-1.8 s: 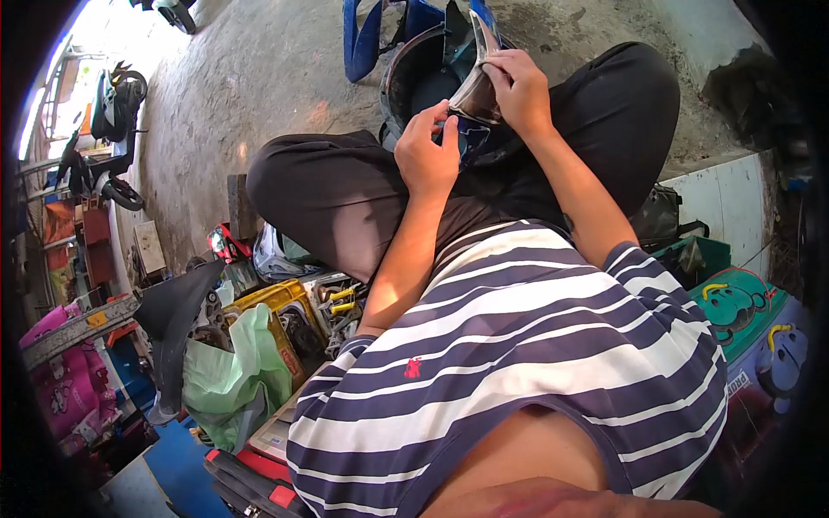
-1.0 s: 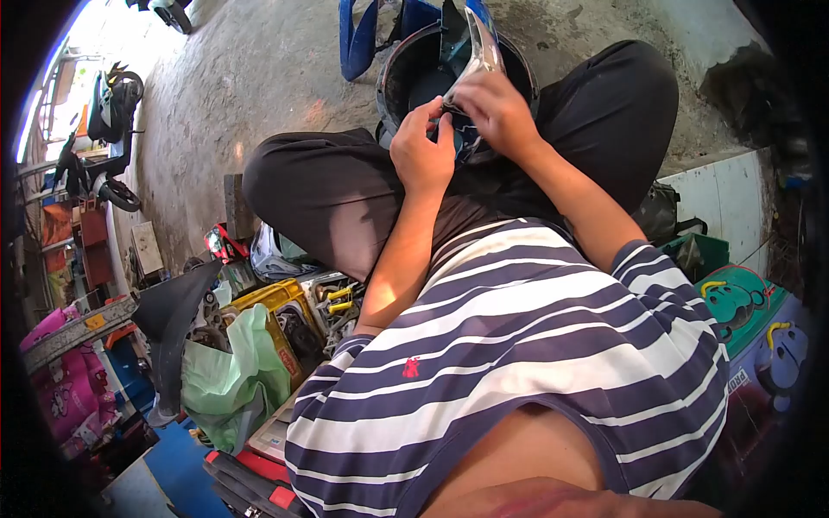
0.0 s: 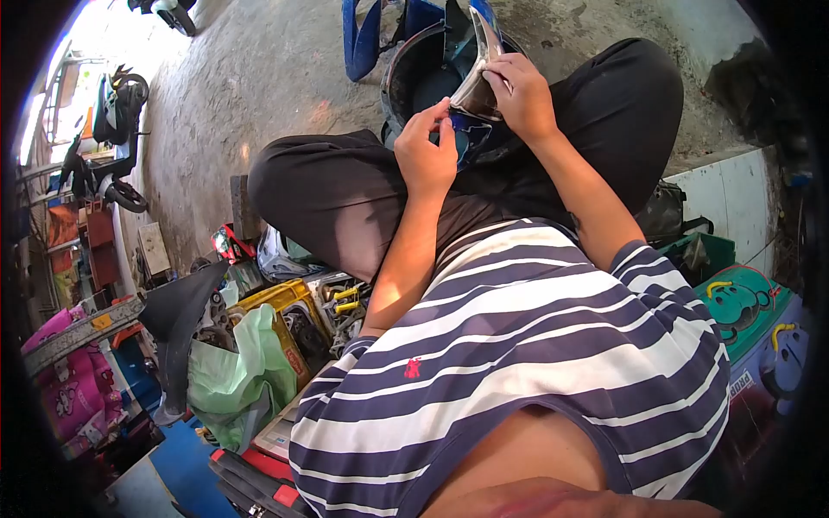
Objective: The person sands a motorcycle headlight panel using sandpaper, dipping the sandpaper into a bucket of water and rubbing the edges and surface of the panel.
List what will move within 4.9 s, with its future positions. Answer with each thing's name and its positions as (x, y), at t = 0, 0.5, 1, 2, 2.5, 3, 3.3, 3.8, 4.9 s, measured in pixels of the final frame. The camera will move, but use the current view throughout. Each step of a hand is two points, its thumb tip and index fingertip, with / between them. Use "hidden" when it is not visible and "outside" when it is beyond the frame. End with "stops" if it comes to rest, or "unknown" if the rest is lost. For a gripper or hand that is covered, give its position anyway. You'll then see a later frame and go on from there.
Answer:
small piece of sandpaper: (494, 76) (452, 106) (468, 85) (454, 103) (480, 74) (452, 105) (458, 100) (491, 71) (454, 102)
right hand: (487, 77)/(485, 65) (464, 108)/(456, 96) (471, 94)/(465, 83) (461, 109)/(456, 99) (481, 78)/(479, 69) (458, 110)/(452, 99) (464, 101)/(459, 94) (486, 74)/(483, 64) (462, 107)/(458, 98)

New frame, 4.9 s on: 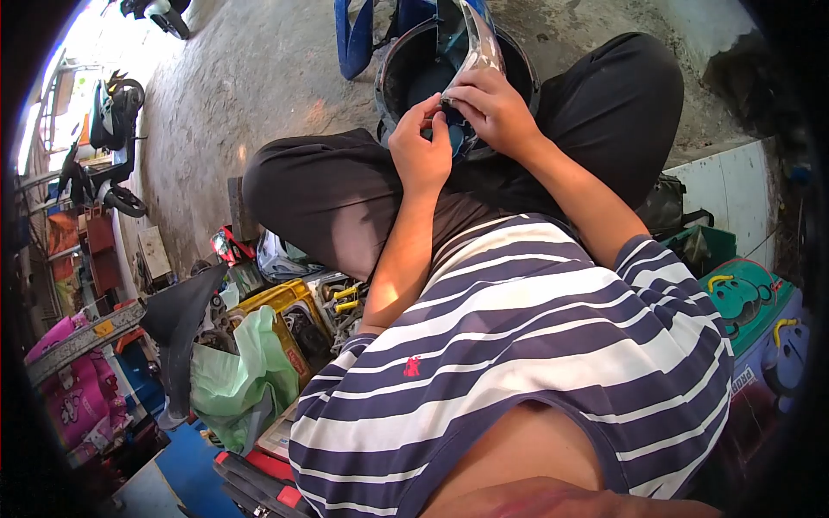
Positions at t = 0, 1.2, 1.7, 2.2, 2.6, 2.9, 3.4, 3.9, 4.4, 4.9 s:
small piece of sandpaper: (448, 98) (472, 70) (449, 99) (460, 82) (449, 95) (449, 90) (474, 63) (449, 95) (464, 77) (464, 80)
right hand: (456, 103)/(451, 94) (471, 74)/(469, 65) (456, 98)/(451, 90) (464, 86)/(461, 76) (463, 87)/(459, 77) (457, 91)/(451, 80) (474, 65)/(472, 57) (457, 95)/(454, 85) (464, 81)/(463, 70) (465, 84)/(464, 76)

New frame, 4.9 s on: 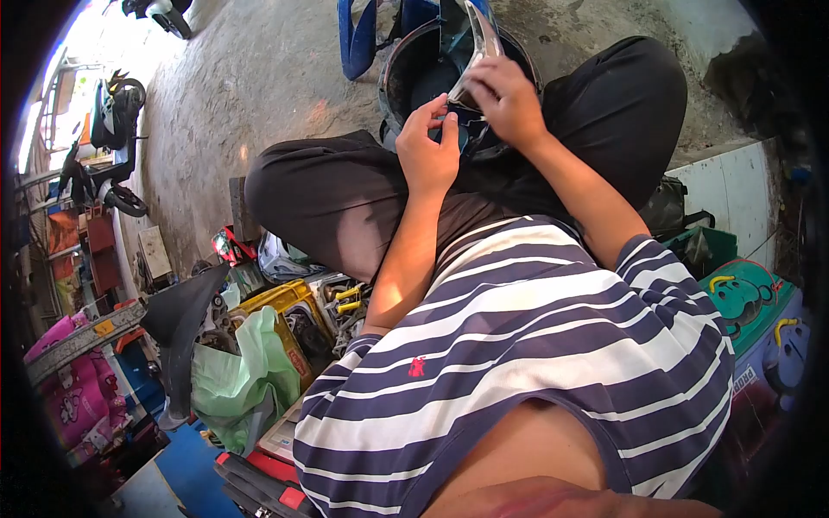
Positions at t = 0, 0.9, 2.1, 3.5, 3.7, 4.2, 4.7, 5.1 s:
small piece of sandpaper: (469, 80) (485, 63) (458, 91) (477, 68) (454, 96) (469, 77) (455, 93) (469, 76)
right hand: (470, 84)/(469, 76) (481, 68)/(482, 57) (464, 93)/(461, 81) (471, 76)/(470, 65) (463, 96)/(459, 85) (468, 86)/(468, 73) (465, 89)/(461, 77) (469, 83)/(468, 71)

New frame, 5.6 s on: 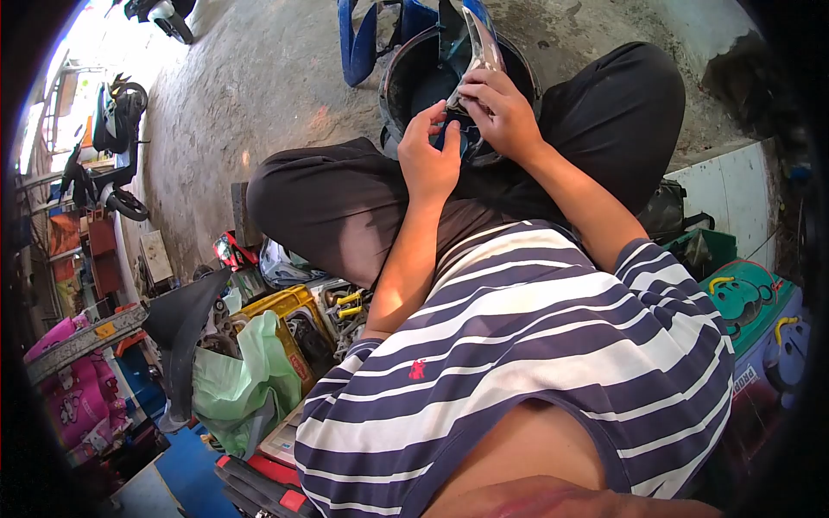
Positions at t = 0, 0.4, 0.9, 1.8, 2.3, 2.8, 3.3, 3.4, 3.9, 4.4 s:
small piece of sandpaper: (460, 97) (452, 103) (473, 79) (473, 80) (468, 79) (471, 75) (453, 101) (472, 79) (452, 103) (483, 70)
right hand: (465, 101)/(463, 89) (462, 100)/(460, 88) (475, 86)/(472, 74) (473, 88)/(470, 75) (473, 82)/(471, 72) (473, 79)/(471, 65) (465, 98)/(462, 87) (473, 82)/(471, 71) (469, 96)/(466, 84) (479, 75)/(477, 66)

